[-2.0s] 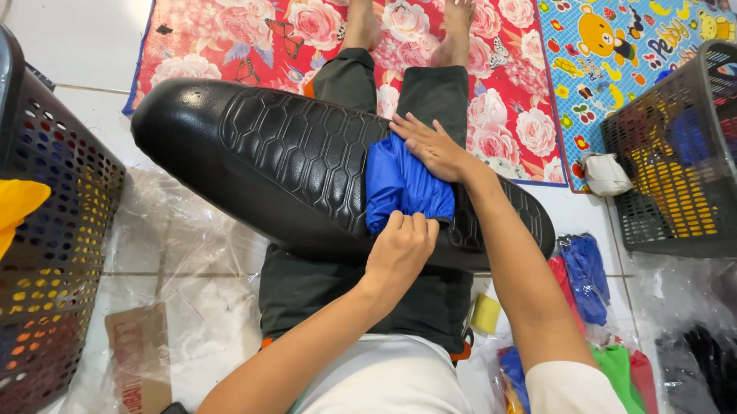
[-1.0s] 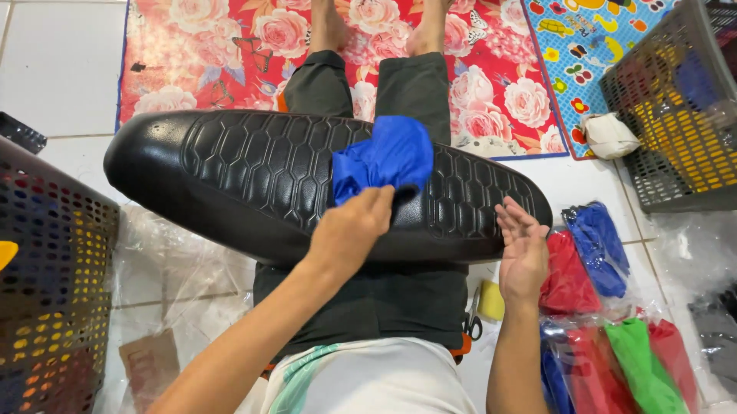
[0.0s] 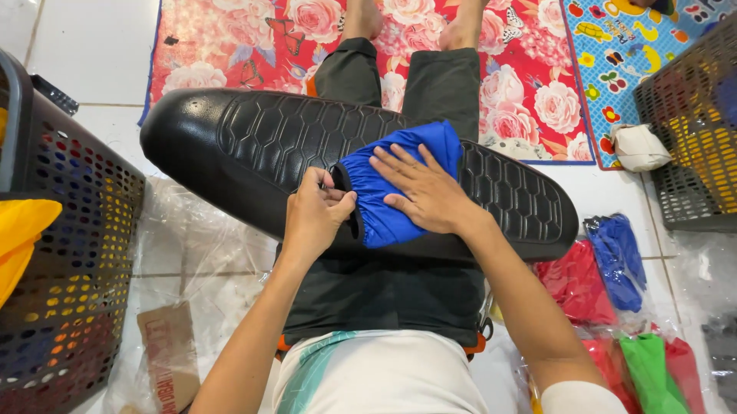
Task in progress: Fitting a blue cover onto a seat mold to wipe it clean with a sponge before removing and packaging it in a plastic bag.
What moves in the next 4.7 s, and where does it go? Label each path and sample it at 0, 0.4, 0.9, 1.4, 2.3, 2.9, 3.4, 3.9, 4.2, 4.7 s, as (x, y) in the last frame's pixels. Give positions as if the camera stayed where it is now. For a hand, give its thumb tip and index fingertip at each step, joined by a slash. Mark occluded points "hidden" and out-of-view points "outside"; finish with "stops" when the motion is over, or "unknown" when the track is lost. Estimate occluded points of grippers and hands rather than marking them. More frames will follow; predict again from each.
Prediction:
blue fabric cover: (397, 184) (402, 183) (394, 186) (402, 173) (397, 205) (383, 196) (380, 198) (379, 198) (385, 109) (413, 193)
yellow sponge: (496, 310) (496, 310) (496, 310) (496, 310) (506, 302) (420, 190) (409, 129) (504, 108) (549, 174) (454, 205)
left hand: (353, 197)/(333, 188) (351, 197)/(333, 195) (352, 198)/(337, 198) (353, 199)/(339, 202) (344, 218)/(325, 211) (340, 219)/(323, 215) (335, 220)/(316, 222) (335, 218)/(313, 222) (377, 165)/(370, 193) (394, 241)/(405, 240)
right hand: (383, 199)/(371, 162) (467, 116)/(440, 99) (426, 174)/(406, 123) (400, 269)/(369, 213) (504, 302)/(516, 294) (410, 196)/(414, 166) (408, 134)/(410, 107) (507, 116)/(509, 101) (550, 165)/(561, 144) (447, 210)/(459, 166)

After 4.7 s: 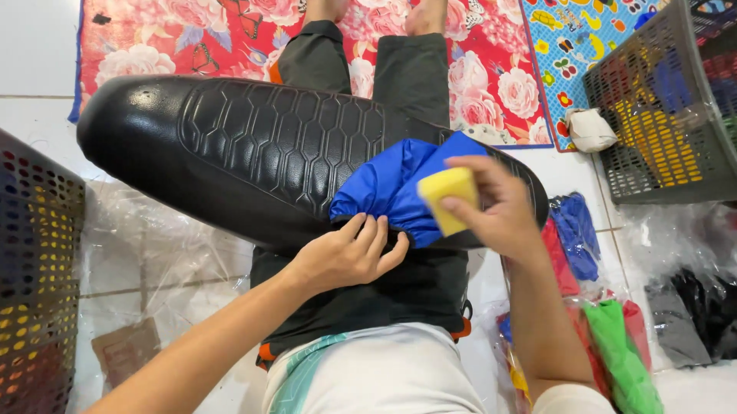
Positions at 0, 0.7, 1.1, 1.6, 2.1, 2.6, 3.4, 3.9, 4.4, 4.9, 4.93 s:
blue fabric cover: (401, 186) (399, 192) (409, 190) (392, 175) (371, 177) stops
yellow sponge: (449, 199) (430, 128) (489, 161) (505, 284) (472, 294) stops
clear plastic bag: hidden hidden hidden hidden hidden hidden (130, 276) (286, 234) (354, 234) (340, 246) (336, 246)
left hand: (387, 238)/(399, 237) (383, 240)/(386, 225) (384, 232)/(389, 221) (339, 184)/(341, 170) (314, 180)/(304, 172) (180, 266)/(180, 259) (118, 319)/(123, 292) (329, 330)/(341, 310) (311, 319)/(296, 276) (271, 335)/(268, 304) (271, 335)/(267, 304)
right hand: (440, 204)/(450, 157) (435, 128)/(441, 116) (488, 154)/(505, 139) (507, 274)/(504, 267) (469, 283)/(482, 274) (474, 282)/(489, 274) (484, 280)/(502, 278) (435, 312)/(391, 256) (403, 250)/(401, 255) (398, 237)/(405, 232) (396, 231)/(404, 225)

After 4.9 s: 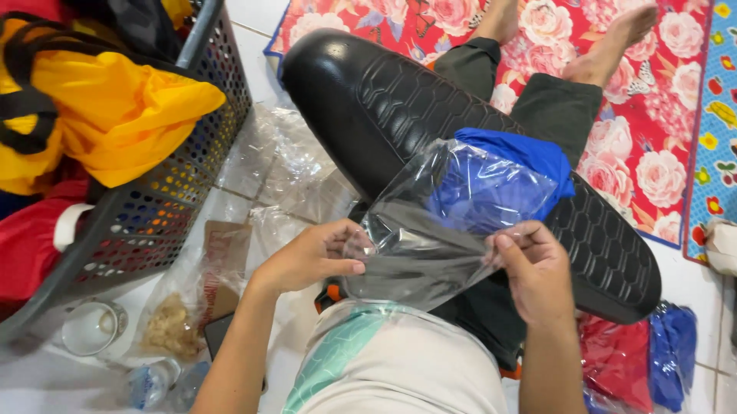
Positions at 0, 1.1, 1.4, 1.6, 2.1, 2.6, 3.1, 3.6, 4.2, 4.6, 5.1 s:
blue fabric cover: (504, 181) (499, 173) (499, 175) (499, 174) (502, 161) (508, 153) (516, 180) (509, 181) (517, 167) (521, 165) (516, 170)
clear plastic bag: (447, 224) (396, 101) (395, 99) (394, 100) (392, 93) (393, 89) (392, 90) (398, 90) (397, 90) (401, 89) (412, 89)
left hand: (366, 269)/(370, 245) (359, 116)/(344, 101) (375, 139)/(339, 80) (393, 169)/(399, 151) (385, 147)/(391, 138) (381, 119)/(399, 117) (416, 147)/(419, 133) (411, 145)/(416, 130) (417, 142)/(420, 128) (416, 142)/(421, 131) (409, 141)/(420, 134)
right hand: (504, 237)/(513, 236) (451, 232)/(476, 187) (460, 222)/(474, 185) (468, 224)/(466, 177) (489, 216)/(466, 157) (505, 184)/(474, 157) (515, 204)/(499, 171) (482, 220)/(475, 187) (483, 217)/(455, 175) (494, 197)/(469, 168) (511, 191)/(494, 158)

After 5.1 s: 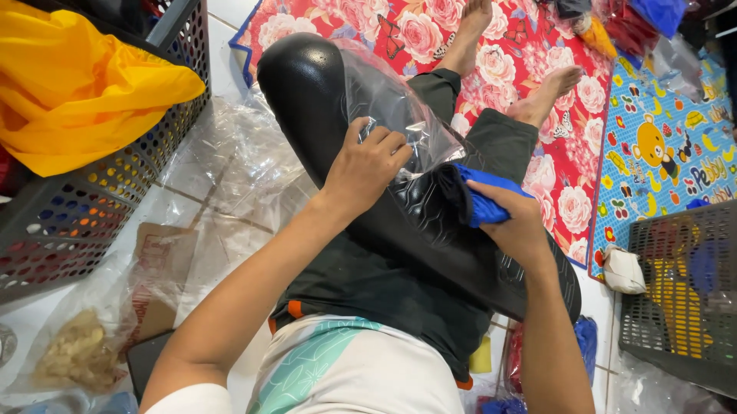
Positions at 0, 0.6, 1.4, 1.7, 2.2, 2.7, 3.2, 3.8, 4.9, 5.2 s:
blue fabric cover: (481, 195) (451, 260) (452, 265) (430, 267) (403, 246) (380, 269) (375, 266) (372, 264) (411, 227) (419, 236)
clear plastic bag: (397, 109) (421, 131) (471, 144) (447, 136) (395, 127) (350, 137) (352, 134) (354, 141) (379, 155) (406, 165)
left hand: (389, 159)/(401, 154) (428, 185)/(443, 182) (475, 207)/(476, 213) (450, 215)/(451, 214) (380, 195)/(348, 173) (375, 219)/(363, 193) (361, 216)/(366, 206) (361, 228)/(369, 214) (396, 234)/(401, 219) (396, 229)/(405, 223)
right hand: (479, 215)/(469, 183) (482, 240)/(488, 214) (477, 236)/(464, 223) (447, 232)/(453, 224) (428, 217)/(430, 207) (393, 235)/(393, 218) (387, 231)/(396, 217) (409, 229)/(409, 222) (438, 234)/(449, 212) (469, 286)/(475, 245)

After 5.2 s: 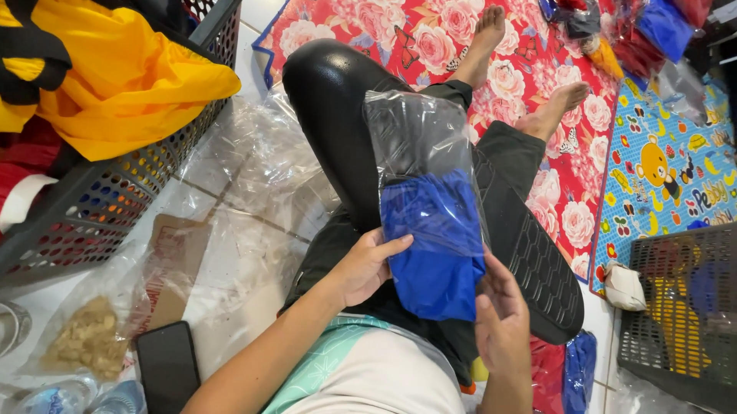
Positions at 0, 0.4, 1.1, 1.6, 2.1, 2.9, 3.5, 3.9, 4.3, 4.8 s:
blue fabric cover: (433, 244) (446, 242) (438, 223) (429, 187) (427, 187) (416, 199) (416, 203) (418, 202) (413, 199) (420, 204)
clear plastic bag: (424, 175) (439, 187) (430, 188) (432, 191) (429, 193) (422, 201) (424, 206) stops
left hand: (412, 236)/(419, 230) (431, 256)/(434, 244) (432, 252)/(440, 240) (435, 258)/(445, 248) (423, 263)/(434, 248) (405, 278)/(423, 256) (402, 278)/(424, 258) (400, 280)/(425, 262) (399, 278)/(423, 259) (405, 277)/(424, 268)
right hand: (481, 296)/(486, 256) (466, 289)/(501, 265) (470, 286)/(498, 261) (441, 259)/(455, 233) (444, 293)/(447, 261) (400, 187)/(425, 149) (403, 188)/(421, 152) (401, 175)/(431, 133) (381, 172)/(404, 133) (388, 176)/(408, 135)

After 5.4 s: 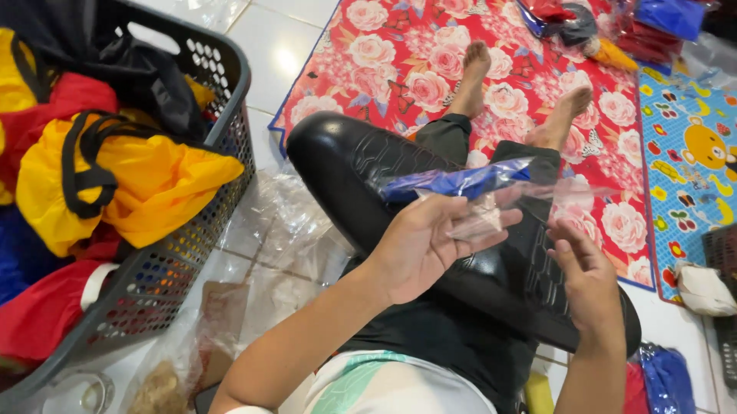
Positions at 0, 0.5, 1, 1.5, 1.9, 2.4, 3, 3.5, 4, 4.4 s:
blue fabric cover: (461, 182) (603, 248) (555, 294) (520, 302) (506, 275) (477, 268) (445, 237) (495, 306) (464, 303) (460, 300)
clear plastic bag: (484, 190) (615, 262) (549, 307) (521, 315) (505, 288) (477, 279) (446, 249) (494, 312) (467, 310) (464, 301)
black motorcycle seat mold: (461, 236) (461, 236) (461, 236) (461, 236) (461, 236) (473, 241) (480, 227) (474, 238) (482, 225) (482, 225)
left hand: (469, 209)/(502, 207) (605, 311)/(632, 314) (478, 383)/(488, 359) (490, 301)/(487, 290) (480, 292)/(465, 253) (458, 275)/(447, 248) (432, 240)/(413, 216) (467, 312)/(467, 298) (441, 331)/(430, 301) (419, 305)/(412, 288)
right hand: (560, 241)/(559, 221) (623, 293)/(543, 264) (619, 302)/(595, 285) (559, 296)/(550, 273) (589, 277)/(600, 241) (551, 253)/(562, 243) (553, 251)/(563, 242) (553, 256)/(563, 242) (629, 319)/(609, 309) (517, 333)/(515, 302)

